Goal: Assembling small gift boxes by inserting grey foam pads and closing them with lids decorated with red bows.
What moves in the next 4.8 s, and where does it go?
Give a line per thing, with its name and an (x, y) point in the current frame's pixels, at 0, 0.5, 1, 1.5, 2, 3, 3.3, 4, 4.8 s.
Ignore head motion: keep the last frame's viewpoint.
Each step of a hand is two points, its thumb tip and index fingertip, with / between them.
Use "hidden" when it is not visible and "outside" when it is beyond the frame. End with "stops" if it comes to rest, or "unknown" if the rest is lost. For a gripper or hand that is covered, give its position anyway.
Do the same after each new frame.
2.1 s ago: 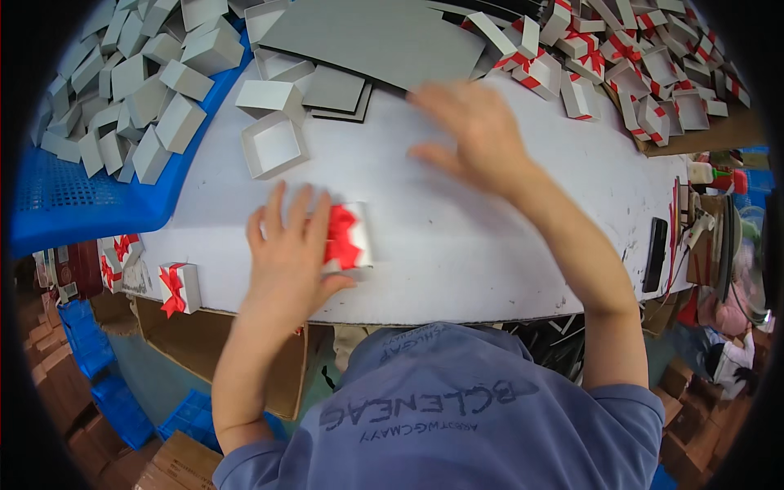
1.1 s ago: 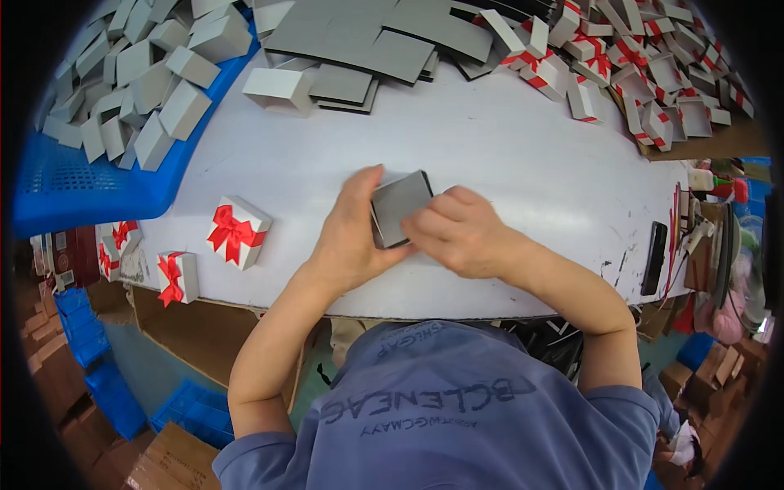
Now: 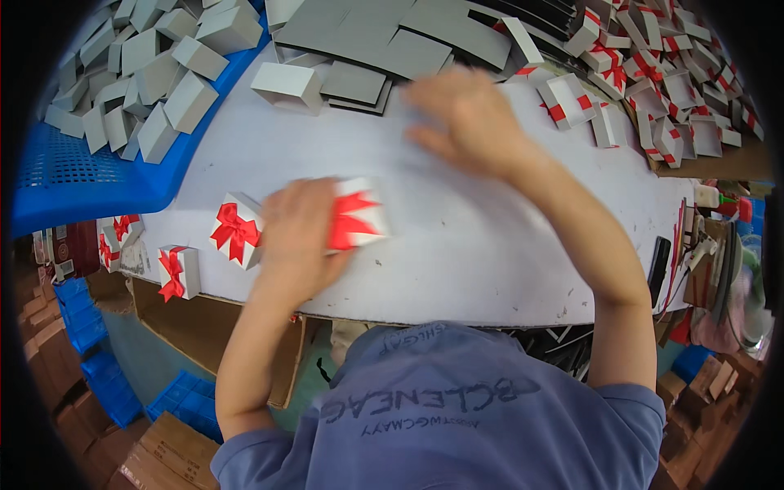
white lid with red bow: (354, 214) (184, 238) stops
white box base: (288, 86) (303, 86) (429, 234) (388, 219) (417, 234) hidden hidden hidden hidden
grey foam pad: (414, 56) (419, 50) (443, 205) (391, 218) hidden hidden hidden hidden hidden
white lid with red bow: (566, 100) (566, 100) (566, 100) (532, 128) (426, 209) (247, 195) (206, 195) stops
white box base: (190, 102) (190, 102) (190, 102) (190, 102) (190, 102) (190, 102) (211, 103) (383, 203) (433, 215)
grey foam pad: hidden hidden hidden hidden hidden (442, 105) (441, 170) (385, 201) (433, 219)
white lid with red bow: (521, 45) (521, 45) (521, 45) (521, 45) (521, 45) (521, 45) (521, 45) (553, 48) (443, 173)
left hand: (349, 251)/(333, 183) (311, 134)/(289, 79) (439, 268)/(429, 178) (372, 260)/(400, 223) (412, 247)/(427, 168) (283, 68)/(271, 26) (229, 97)/(196, 64) (378, 240)/(401, 205) (421, 238)/(414, 146)
right hand: (416, 132)/(412, 101) (416, 72)/(410, 62) (442, 259)/(437, 253) (552, 134)/(547, 119) (442, 191)/(435, 169) (484, 121)/(470, 108) (464, 195)/(454, 183) (562, 65)/(569, 41) (453, 210)/(441, 161)

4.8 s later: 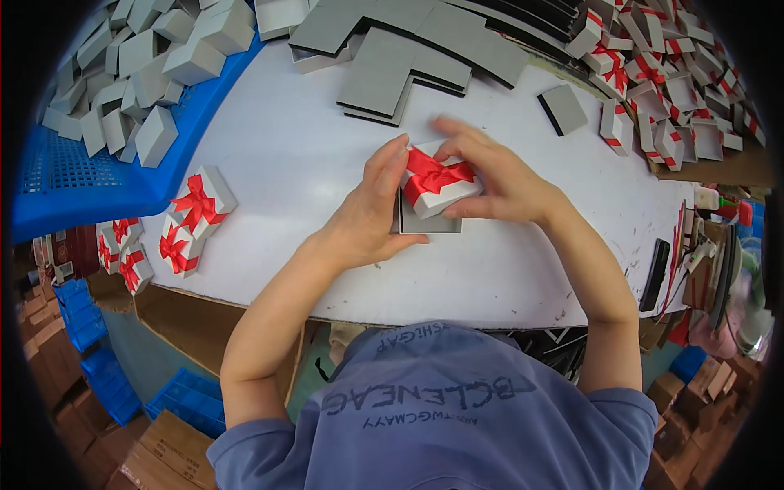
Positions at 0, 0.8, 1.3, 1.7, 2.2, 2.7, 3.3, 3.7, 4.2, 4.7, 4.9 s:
white lid with red bow: (180, 245) (154, 270) hidden hidden hidden hidden hidden hidden hidden hidden hidden
white lid with red bow: (202, 201) (168, 234) hidden hidden hidden hidden hidden hidden hidden hidden hidden
white lid with red bow: (439, 178) (222, 210) (180, 248) stops
white box base: (156, 136) (156, 136) (191, 119) (414, 233) (408, 220) hidden hidden hidden hidden hidden hidden
grey foam pad: (562, 109) (555, 123) (476, 192) (431, 225) (414, 219) hidden hidden hidden hidden hidden hidden
white lid with red bow: (616, 126) (616, 126) (616, 126) (616, 126) (549, 132) (413, 225) (306, 217) (230, 213) stops
white box base: (318, 59) (318, 59) (318, 59) (318, 59) (318, 59) (318, 59) (287, 54) (350, 212) (379, 228) (417, 226) hidden
grey foam pad: hidden hidden hidden hidden hidden hidden (376, 110) (376, 168) (380, 228) (415, 227) hidden
white lid with red bow: hidden hidden hidden hidden hidden hidden hidden hidden (617, 74) (512, 171) (455, 220)
left hand: (418, 240)/(410, 149) (244, 239)/(204, 199) (211, 144)/(189, 85) (416, 256)/(420, 187) (397, 253)/(416, 209) (393, 251)/(407, 183) (301, 78)/(290, 67) (357, 237)/(333, 201) (372, 270)/(397, 238) (409, 260)/(397, 189) (422, 253)/(436, 174)
right hand: (449, 212)/(438, 164) (546, 139)/(567, 110) (486, 221)/(484, 193) (437, 259)/(416, 252) (570, 140)/(570, 126) (436, 189)/(420, 168) (413, 118)/(390, 107) (433, 176)/(411, 159) (593, 80)/(617, 71) (496, 214)/(493, 158) (452, 261)/(428, 214)

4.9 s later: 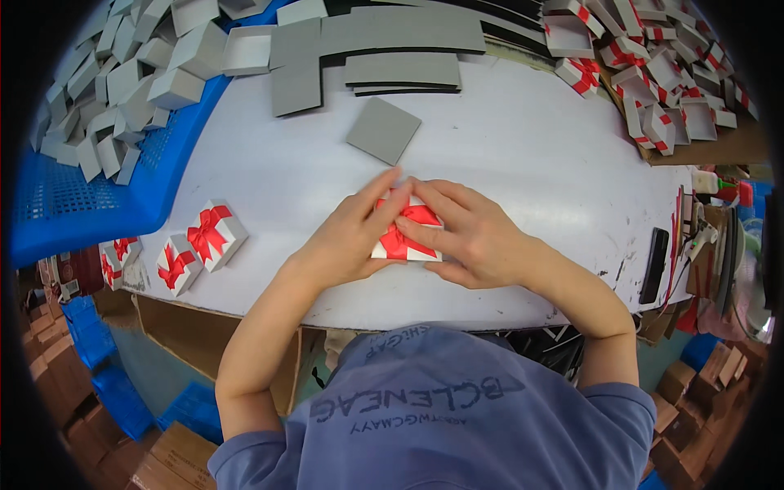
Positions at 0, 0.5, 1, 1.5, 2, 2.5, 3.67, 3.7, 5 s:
white lid with red bow: (408, 229) (191, 308) stops
grey foam pad: (383, 130) (385, 135) (428, 164) (375, 217) (408, 243) hidden hidden hidden hidden
white box base: (247, 50) (247, 50) (295, 138) (375, 218) (406, 244) hidden hidden hidden hidden
white lid with red bow: (578, 75) (578, 75) (578, 75) (578, 75) (414, 198) (306, 183) (169, 228) stops
grey foam pad: hidden hidden hidden (290, 93) (290, 93) (290, 93) (398, 227) (397, 228) hidden
grey foam pad: hidden hidden hidden hidden hidden hidden (315, 74) (315, 74) (340, 75)
left hand: (402, 260)/(405, 181) (252, 225)/(230, 161) (299, 179)/(293, 176) (375, 265)/(393, 228) (402, 260)/(385, 176) (316, 219)/(293, 159) (398, 268)/(400, 225) (396, 273)/(405, 229) (255, 182)/(207, 129)
right hand: (432, 266)/(400, 221) (403, 184)/(382, 137) (461, 197)/(455, 162) (538, 88)/(556, 72) (440, 245)/(424, 188) (370, 138)/(332, 118) (432, 254)/(425, 240) (439, 252)/(437, 236) (370, 80)/(363, 65)

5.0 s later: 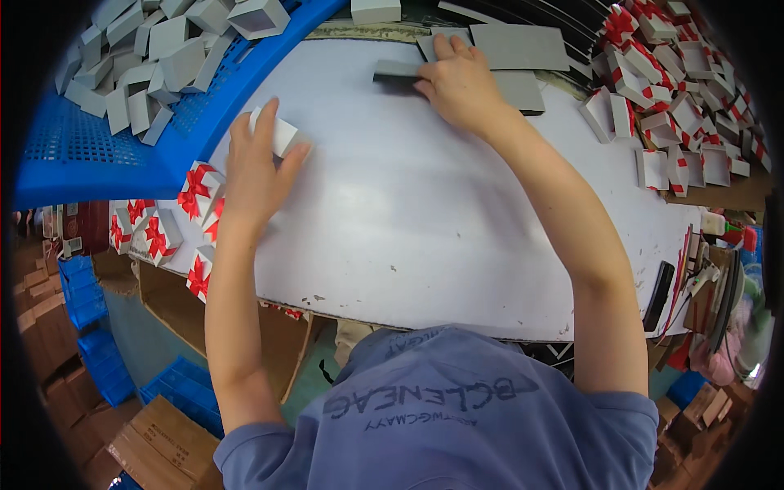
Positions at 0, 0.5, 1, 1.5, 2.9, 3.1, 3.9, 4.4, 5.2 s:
white box base: (274, 132) (417, 221) (434, 213) hidden hidden hidden hidden hidden hidden
grey foam pad: (399, 73) (425, 208) (435, 213) hidden hidden hidden hidden hidden hidden
white lid with red bow: (616, 115) (616, 115) (541, 188) (463, 216) (245, 159) (245, 159) (245, 159) (245, 159) hidden
white box base: hidden hidden hidden hidden (429, 216) (416, 206) (465, 236) hidden hidden
grey foam pad: hidden (457, 62) (457, 62) (457, 62) (442, 200) (423, 202) (472, 237) hidden hidden
white lid with red bow: hidden (608, 95) (608, 95) (608, 95) (608, 95) (608, 95) (483, 201) (447, 221) (162, 264)
left hand: (301, 161)/(263, 98) (423, 254)/(424, 176) (424, 253)/(427, 182) (438, 244)/(465, 177) (436, 247)/(442, 172) (410, 247)/(440, 216) (448, 273)/(455, 156) (429, 251)/(447, 179) (238, 141)/(196, 99)
right hand: (426, 83)/(421, 67) (452, 224)/(439, 209) (551, 181)/(531, 166) (464, 196)/(464, 171) (463, 237)/(447, 224) (563, 125)/(571, 109) (494, 177)/(483, 172) (469, 196)/(468, 177) (530, 196)/(517, 172)

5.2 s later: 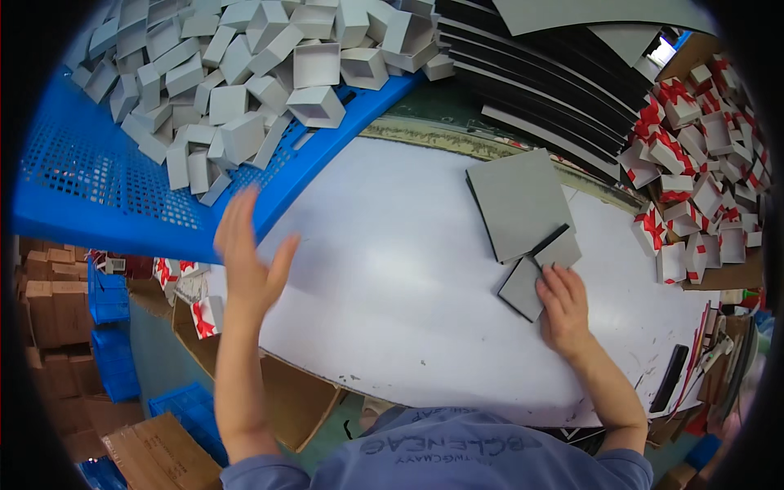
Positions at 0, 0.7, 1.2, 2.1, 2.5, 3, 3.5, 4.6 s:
white box base: hidden hidden (287, 263) (448, 338) (470, 351) (437, 358) (436, 331) (404, 339)
grey foam pad: (523, 289) (512, 288) (514, 280) (505, 361) (481, 352) (444, 358) (441, 332) (405, 343)
grey foam pad: (557, 250) (554, 249) (557, 251) (554, 327) (568, 317) stops
left hand: (292, 235)/(254, 191) (355, 62)/(331, 57) (340, 167)/(324, 147) (447, 361)/(442, 303) (462, 383)/(489, 344) (445, 384)/(457, 359) (439, 362)/(453, 351) (405, 367)/(383, 315)
right hand: (552, 299)/(541, 280) (540, 308)/(533, 283) (543, 298)/(537, 288) (532, 366)/(527, 368) (510, 366)/(499, 358) (664, 107)/(683, 103) (632, 223)/(650, 193) (485, 326)/(480, 271)

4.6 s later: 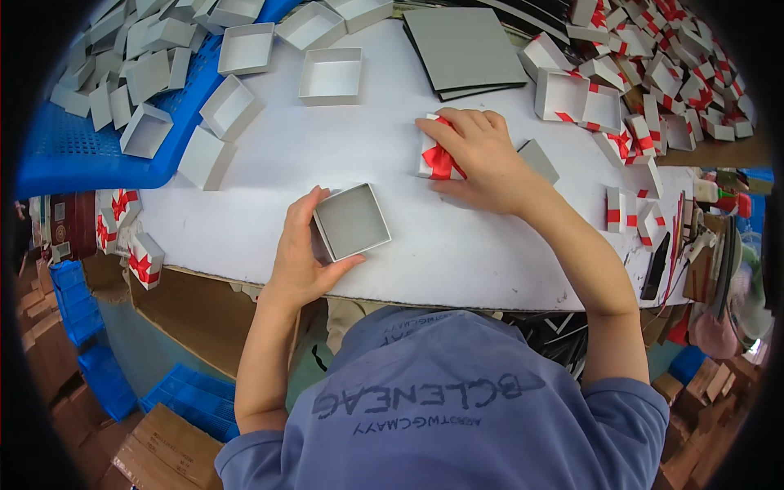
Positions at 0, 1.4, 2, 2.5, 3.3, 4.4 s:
grey foam pad: (538, 162) (415, 197) (387, 198) (383, 201) hidden hidden
white lid with red bow: (441, 148) (232, 221) stops
white box base: (331, 76) (399, 216) (386, 199) (382, 202) hidden hidden
white lid with red bow: (562, 96) (562, 96) (554, 92) (537, 117) (402, 207) (200, 231)
left hand: (359, 256)/(318, 185) (418, 248)/(419, 173) (383, 235)/(383, 190) (384, 240)/(378, 193) (401, 235)/(387, 155) (229, 172)/(188, 116)
right hand: (442, 190)/(423, 118) (435, 230)/(425, 224) (518, 128)/(536, 108) (514, 148)/(530, 130) (411, 248)/(396, 171) (446, 118)/(434, 101)

